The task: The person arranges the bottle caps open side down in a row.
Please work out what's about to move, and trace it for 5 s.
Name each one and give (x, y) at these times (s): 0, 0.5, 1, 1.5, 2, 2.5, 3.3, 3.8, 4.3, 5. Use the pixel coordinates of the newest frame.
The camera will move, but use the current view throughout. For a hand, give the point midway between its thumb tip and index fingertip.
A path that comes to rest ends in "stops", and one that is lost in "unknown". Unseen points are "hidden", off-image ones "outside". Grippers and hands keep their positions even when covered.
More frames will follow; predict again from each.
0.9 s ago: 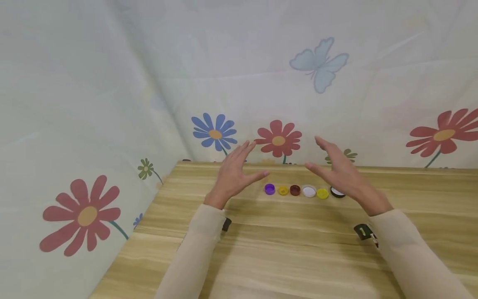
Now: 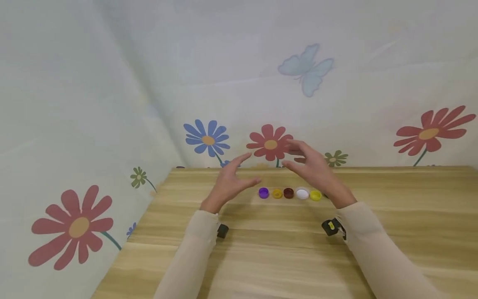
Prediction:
purple bottle cap: (264, 193) (264, 193) (264, 193) (264, 193) (264, 193) (264, 193) (263, 192) (264, 192) (263, 192) (259, 182)
left hand: (251, 166) (252, 168) (253, 169) (253, 174) (253, 179) (256, 184) (257, 189) (257, 189) (257, 189) (255, 182)
right hand: (279, 153) (271, 158) (268, 168) (267, 174) (264, 178) (261, 179) (261, 187) (260, 189) (260, 189) (257, 181)

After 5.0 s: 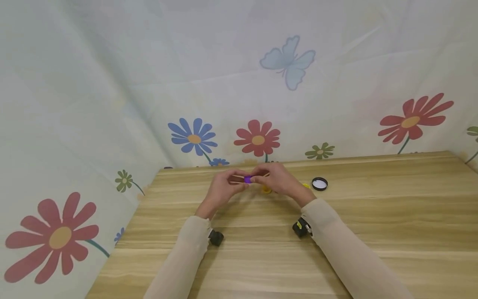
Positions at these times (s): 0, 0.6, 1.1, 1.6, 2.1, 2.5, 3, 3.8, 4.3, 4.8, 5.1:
purple bottle cap: (248, 179) (247, 179) (248, 179) (248, 178) (250, 177) (250, 178) (250, 177) (250, 176) (250, 180) (249, 190) (249, 195)
left hand: (244, 180) (244, 179) (244, 179) (244, 179) (245, 178) (246, 179) (244, 176) (243, 175) (245, 181) (244, 191) (244, 194)
right hand: (246, 178) (246, 178) (247, 177) (247, 179) (247, 179) (248, 179) (248, 177) (247, 176) (247, 181) (247, 191) (248, 194)

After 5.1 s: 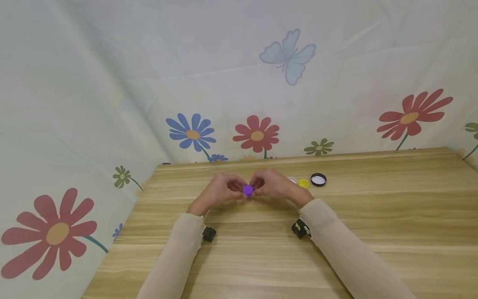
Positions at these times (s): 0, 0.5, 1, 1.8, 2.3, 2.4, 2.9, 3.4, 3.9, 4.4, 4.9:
left hand: (242, 190) (241, 194) (240, 196) (242, 195) (253, 183) (255, 181) (257, 179) (258, 182) stops
right hand: (247, 190) (247, 194) (246, 197) (246, 195) (254, 180) (257, 178) (260, 174) (260, 179) (261, 183) (261, 184) (258, 180)

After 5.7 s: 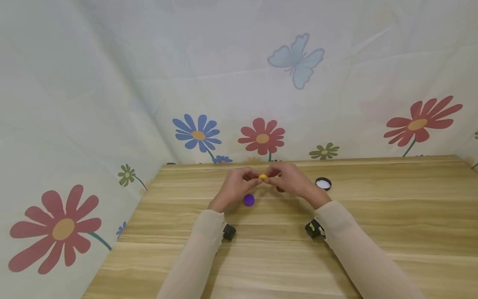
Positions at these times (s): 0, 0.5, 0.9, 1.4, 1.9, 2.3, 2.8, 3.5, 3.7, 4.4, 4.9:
orange bottle cap: (263, 177) (263, 173) (263, 176) (262, 181) (262, 187) (262, 191) (264, 198) stops
left hand: (257, 178) (257, 175) (257, 177) (256, 182) (255, 187) (255, 192) (256, 198) (256, 200) (256, 200) (259, 197) (267, 187)
right hand: (260, 179) (261, 172) (259, 177) (260, 181) (259, 187) (259, 192) (260, 197) (261, 199) (261, 200) (262, 197) (271, 187)

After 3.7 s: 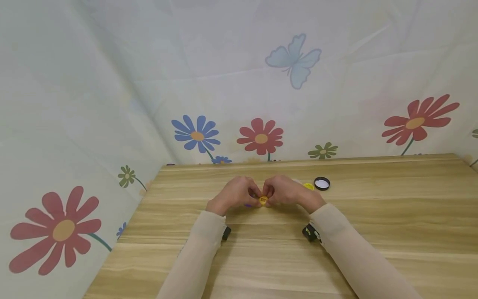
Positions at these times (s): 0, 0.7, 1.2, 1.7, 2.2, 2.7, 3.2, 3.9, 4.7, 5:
dark red bottle cap: (279, 188) (279, 188) (279, 188) (279, 188) (280, 186) (279, 187) (275, 183) stops
left hand: (256, 200) (258, 197) (266, 187) (271, 184) (272, 185) (272, 186) (270, 184) (269, 181) stops
right hand: (260, 200) (261, 197) (270, 187) (277, 180) (276, 184) (275, 186) (272, 183) (271, 181) stops

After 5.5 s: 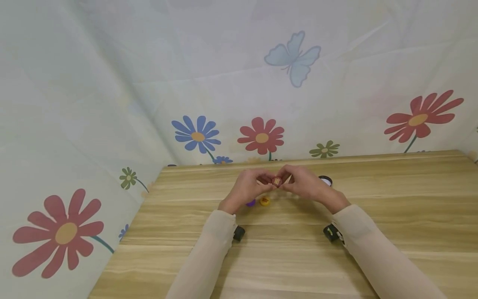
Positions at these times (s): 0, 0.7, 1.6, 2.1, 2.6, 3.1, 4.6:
dark red bottle cap: (277, 181) (278, 190) (279, 196) (280, 198) stops
left hand: (270, 182) (270, 189) (272, 196) (272, 198) (272, 198) (273, 192) (285, 178)
right hand: (273, 183) (275, 189) (275, 197) (276, 198) (276, 198) (277, 192) (293, 178)

